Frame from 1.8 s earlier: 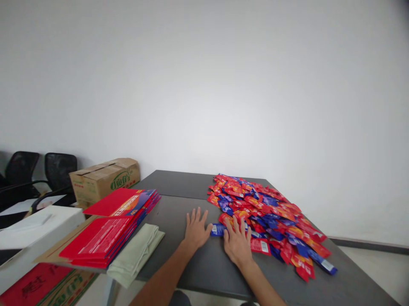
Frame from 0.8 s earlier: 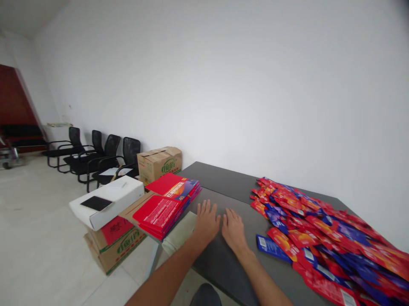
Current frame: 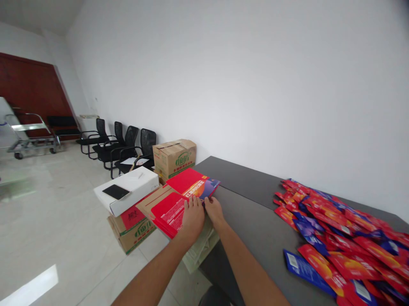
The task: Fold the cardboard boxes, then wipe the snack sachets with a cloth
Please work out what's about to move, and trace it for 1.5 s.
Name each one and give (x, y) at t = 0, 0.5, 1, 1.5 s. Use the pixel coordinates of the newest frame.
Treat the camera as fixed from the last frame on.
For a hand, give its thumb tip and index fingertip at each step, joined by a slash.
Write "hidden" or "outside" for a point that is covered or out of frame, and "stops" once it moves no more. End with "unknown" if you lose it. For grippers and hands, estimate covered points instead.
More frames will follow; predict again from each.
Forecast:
red printed cardboard box: (181, 199) (215, 197) (276, 211) (274, 204)
left hand: (199, 208)/(200, 198) (228, 215)/(231, 205) (253, 218)/(249, 201) (250, 213)/(247, 204)
right hand: (206, 197)/(204, 200) (232, 204)/(233, 205) (292, 231)/(290, 230) (297, 232)/(292, 236)

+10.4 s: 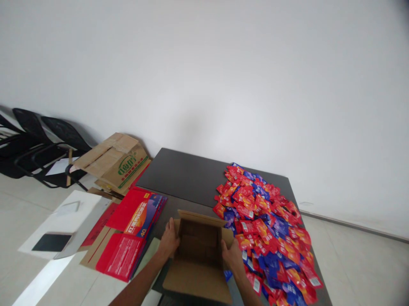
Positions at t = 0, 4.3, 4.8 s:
red printed cardboard box: (199, 253) (169, 163) (165, 149)
left hand: (177, 238)/(172, 218) (164, 173)/(160, 170) (163, 161)/(160, 158)

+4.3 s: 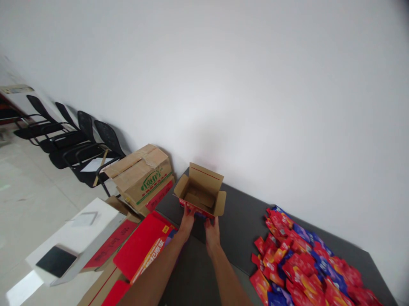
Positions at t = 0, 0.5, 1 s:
red printed cardboard box: (200, 196) (197, 175) (198, 170)
left hand: (193, 209)/(189, 202) (193, 189)/(189, 184) (195, 184)/(192, 178)

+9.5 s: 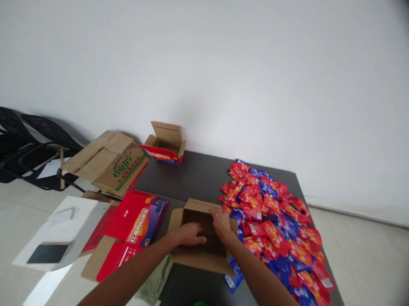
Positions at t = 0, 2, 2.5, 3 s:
red printed cardboard box: (202, 235) (201, 231) (202, 230) (183, 211)
right hand: (216, 216)/(210, 212) (228, 229)/(236, 219) (225, 229)/(222, 229) unknown

